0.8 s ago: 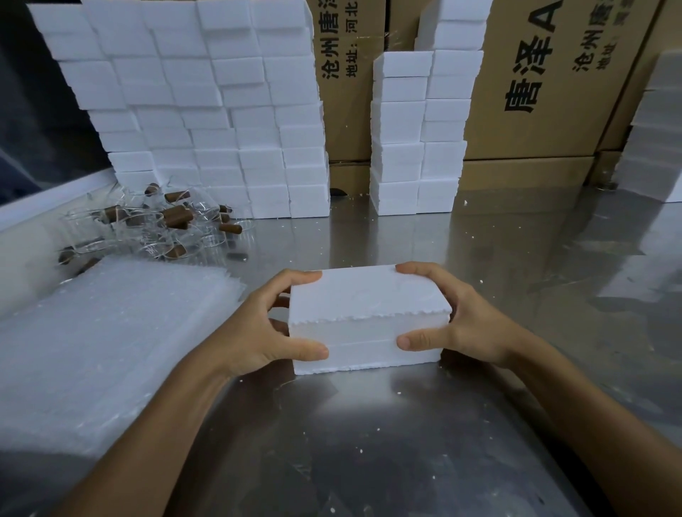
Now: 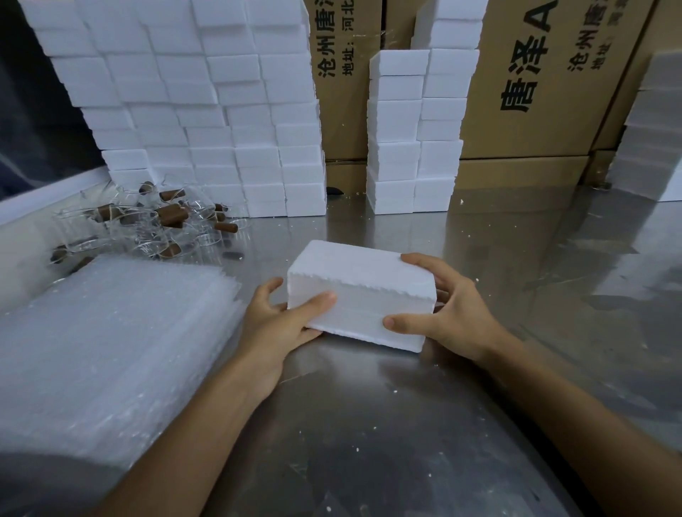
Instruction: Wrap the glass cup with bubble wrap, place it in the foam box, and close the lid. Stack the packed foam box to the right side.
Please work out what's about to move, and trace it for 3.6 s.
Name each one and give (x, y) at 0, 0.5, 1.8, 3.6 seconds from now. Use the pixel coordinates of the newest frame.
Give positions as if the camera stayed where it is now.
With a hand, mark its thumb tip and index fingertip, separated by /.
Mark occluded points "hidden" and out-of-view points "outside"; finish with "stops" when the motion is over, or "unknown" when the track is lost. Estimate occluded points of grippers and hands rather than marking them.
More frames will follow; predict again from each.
white foam box: (361, 294) (318, 285) hidden (401, 27)
left hand: (336, 299)/(290, 273) (333, 277)/(317, 283) unknown
right hand: (387, 326)/(400, 260) (331, 348)/(363, 261) unknown

